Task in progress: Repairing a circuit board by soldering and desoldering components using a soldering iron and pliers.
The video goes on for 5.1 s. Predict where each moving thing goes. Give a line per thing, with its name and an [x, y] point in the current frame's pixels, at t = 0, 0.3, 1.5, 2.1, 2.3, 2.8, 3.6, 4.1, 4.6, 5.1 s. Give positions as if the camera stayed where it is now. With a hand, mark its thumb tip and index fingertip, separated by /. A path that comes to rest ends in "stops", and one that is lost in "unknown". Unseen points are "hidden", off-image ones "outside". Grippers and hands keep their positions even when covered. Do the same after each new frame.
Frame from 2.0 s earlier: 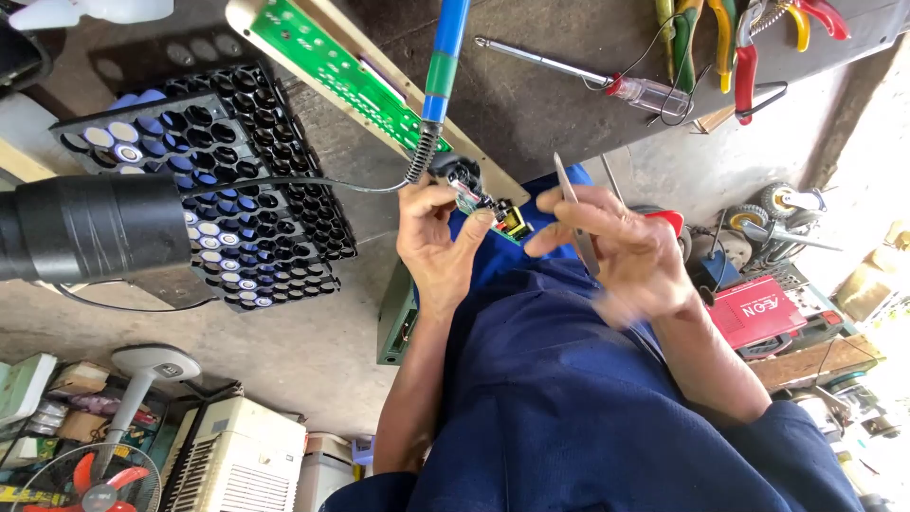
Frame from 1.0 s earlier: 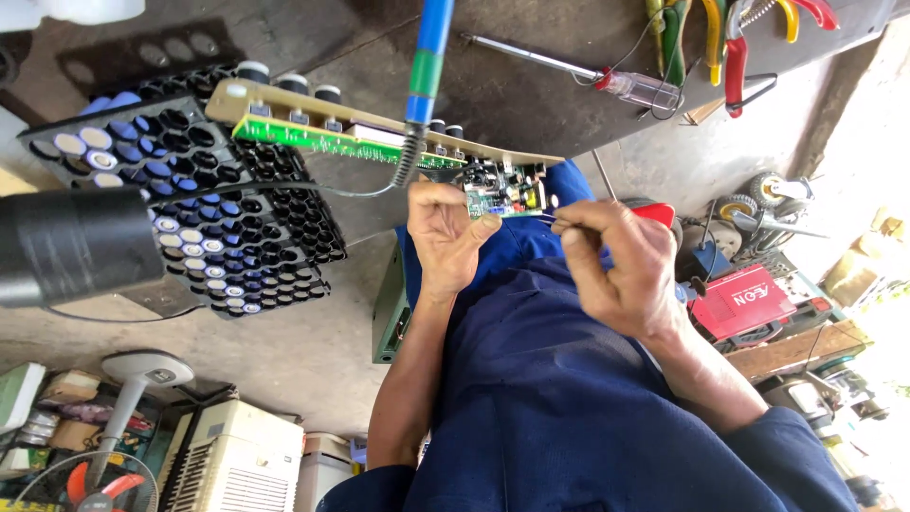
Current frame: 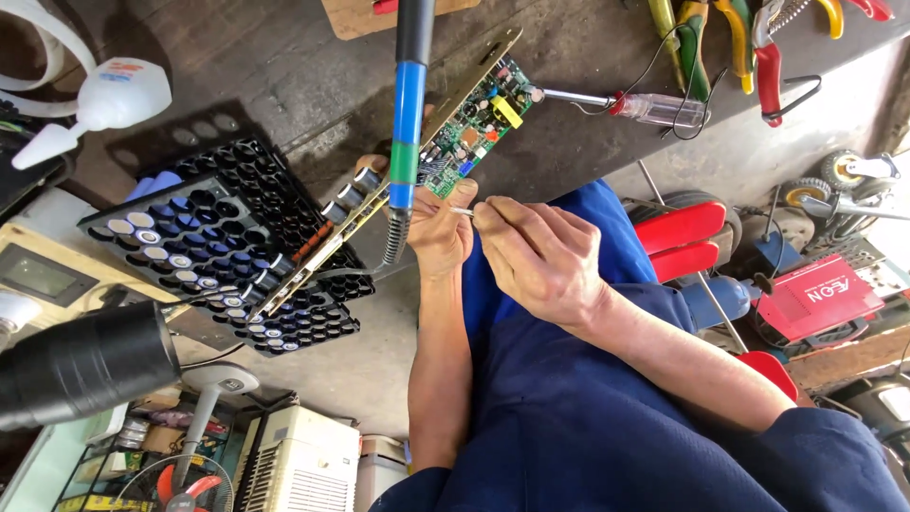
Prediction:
circuit board with long knob panel: [405, 171] [405, 169] [420, 168] [419, 168] [419, 170] [405, 184] [431, 241] [393, 226] [423, 225] [486, 208]
metal tweezers: [469, 213] [469, 200] [475, 190] [474, 191] [475, 188] [530, 200] [608, 288] [473, 328] [451, 354] [491, 330]
left hand: [475, 184]/[441, 168] [467, 187]/[447, 178] [485, 176]/[453, 172] [484, 187]/[430, 181] [484, 187]/[441, 169] [460, 195]/[379, 164] [415, 278]/[444, 258] [323, 247]/[382, 240] [365, 298]/[414, 291] [443, 293]/[458, 270]
right hand: [490, 216]/[481, 220] [489, 209]/[481, 206] [489, 204]/[483, 189] [491, 202]/[481, 196] [490, 194]/[483, 189] [521, 214]/[525, 189] [583, 381]/[577, 226] [418, 331]/[421, 318] [394, 345]/[393, 342] [450, 315]/[444, 311]

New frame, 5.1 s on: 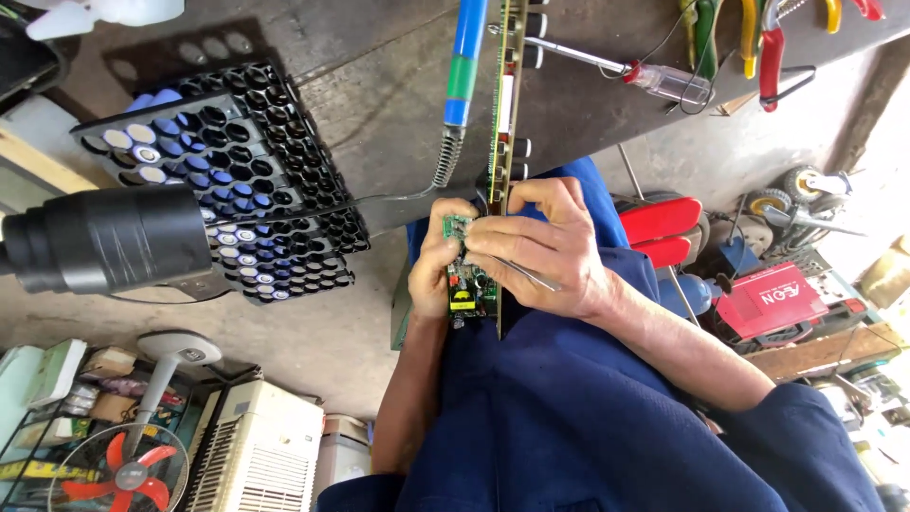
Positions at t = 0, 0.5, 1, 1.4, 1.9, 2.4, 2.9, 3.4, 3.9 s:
circuit board with long knob panel: [505, 156] [521, 163] [531, 169] [533, 168] stops
metal tweezers: [512, 265] [496, 263] [484, 272] [482, 276] [485, 277] [517, 298] [514, 295] [513, 297] [521, 292]
left hand: [455, 238]/[470, 218] [469, 255]/[482, 230] [469, 262]/[481, 238] [466, 266]/[478, 246] [466, 265]/[480, 251] [473, 268]/[483, 247] stops
right hand: [473, 248]/[467, 244] [500, 261]/[480, 272] [503, 278]/[480, 289] [501, 281]/[482, 294] [497, 281]/[481, 295] [498, 282]/[488, 298] [499, 279]/[490, 295] [496, 279]/[486, 295] [505, 277]/[493, 296]

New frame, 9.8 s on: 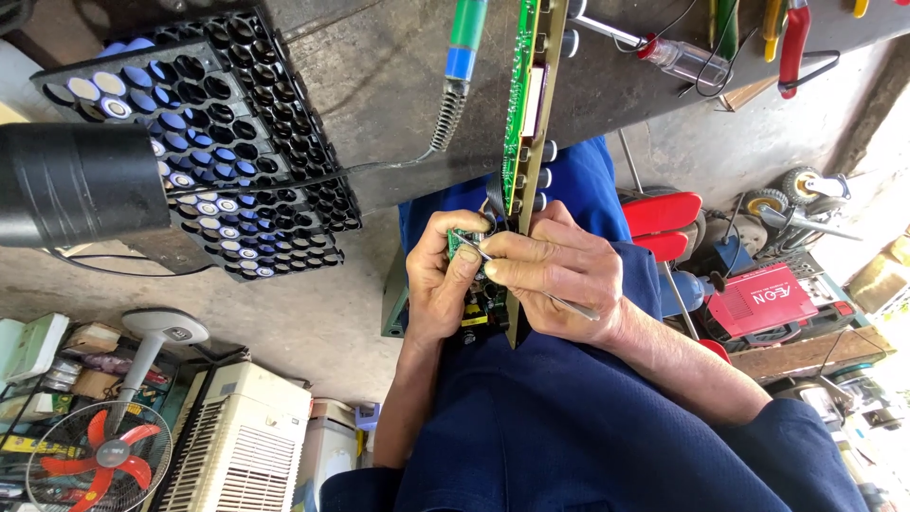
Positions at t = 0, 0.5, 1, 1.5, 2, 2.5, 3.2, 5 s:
circuit board with long knob panel: [526, 149] [527, 147] [528, 147] [527, 146] [526, 145] [499, 163] [431, 91] [395, 62]
metal tweezers: [522, 276] [521, 275] [516, 277] [514, 273] [523, 273] [543, 236] [630, 132] [655, 90]
screwdriver with clear handle: [637, 44] [637, 44] [637, 44] [637, 44] [637, 44] [637, 44] [637, 44] [657, 41]
left hand: [469, 246]/[480, 227] [469, 246]/[480, 227] [470, 244]/[480, 228] [466, 242]/[477, 221] [467, 238]/[476, 213] [451, 233]/[469, 196] [431, 139]/[394, 105] [577, 216]/[570, 204]
right hand: [498, 258]/[484, 275] [502, 259]/[485, 276] [500, 258]/[480, 274] [491, 255]/[476, 269] [488, 254]/[480, 264] [523, 236]/[534, 237] [594, 123]/[603, 117] [679, 85]/[704, 52]

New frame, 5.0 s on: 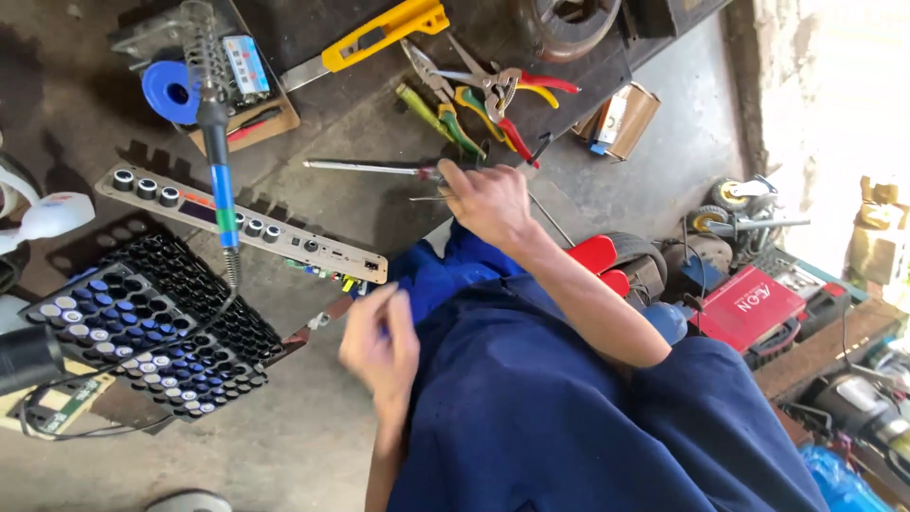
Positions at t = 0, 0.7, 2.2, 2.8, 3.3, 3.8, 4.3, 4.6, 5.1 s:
metal tweezers: [431, 198] [562, 119] hidden hidden hidden hidden hidden hidden hidden
screwdriver with clear handle: [412, 172] [539, 87] [518, 67] stops
small black component: hidden hidden [228, 379] [258, 349] [331, 325] [490, 268] [531, 246] [534, 239] [533, 220]
small blue component: hidden hidden hidden [440, 233] [483, 222] hidden hidden hidden hidden
left hand: [403, 293]/[392, 287] [403, 111]/[389, 94] [208, 401]/[191, 423] [249, 372]/[234, 372] [335, 335]/[321, 336] [494, 278]/[474, 264] [552, 247]/[546, 232] [548, 240]/[538, 232] [546, 221]/[539, 211]
right hand: [447, 189]/[446, 169] [554, 141]/[566, 118] [429, 205]/[431, 209] [416, 225]/[420, 226] [457, 217]/[458, 218] [520, 269]/[512, 255] [561, 241]/[557, 231] [570, 222]/[561, 214] [569, 201]/[559, 200]

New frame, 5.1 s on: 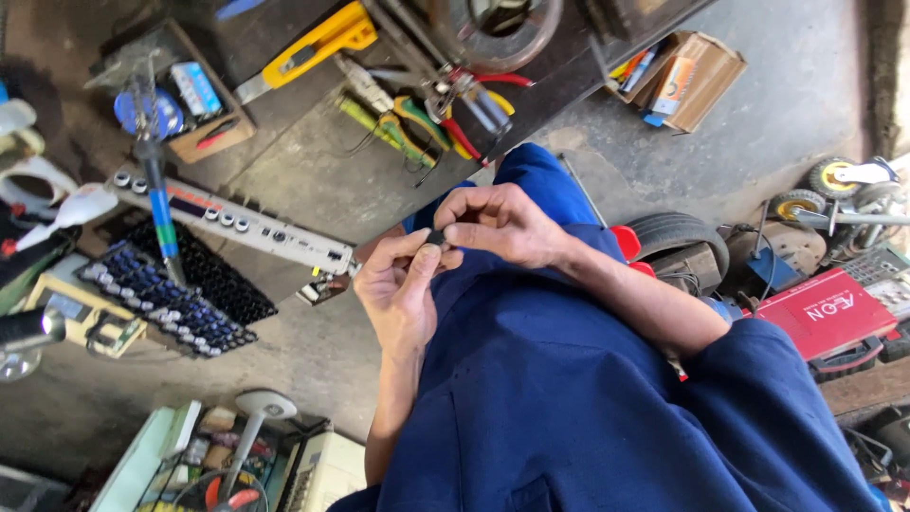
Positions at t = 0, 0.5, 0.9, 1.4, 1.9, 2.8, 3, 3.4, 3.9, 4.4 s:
small black component: [435, 239] [495, 184] [523, 129] [556, 64] stops
small blue component: hidden [498, 167] hidden hidden hidden [303, 341] [307, 351] hidden hidden hidden
short thin wire: [346, 147] [346, 147] [346, 147] [346, 147] [344, 209] [341, 314] [339, 320] [338, 336] [346, 349] [343, 361]
left hand: [431, 247]/[427, 235] [497, 190]/[494, 175] [516, 191]/[509, 164] [385, 287]/[389, 278] [337, 311]/[344, 303] [305, 343]/[303, 342] [307, 352]/[306, 354] [308, 362]/[309, 363] [319, 370]/[316, 370] [314, 379]/[315, 381]
right hand: [447, 231]/[439, 229] [510, 190]/[499, 173] [562, 97]/[566, 81] [520, 113]/[516, 121] [307, 167]/[318, 172] [305, 353]/[304, 351] [300, 350]/[292, 340] [298, 360]/[296, 361] [309, 370]/[311, 373] [302, 381]/[306, 383]

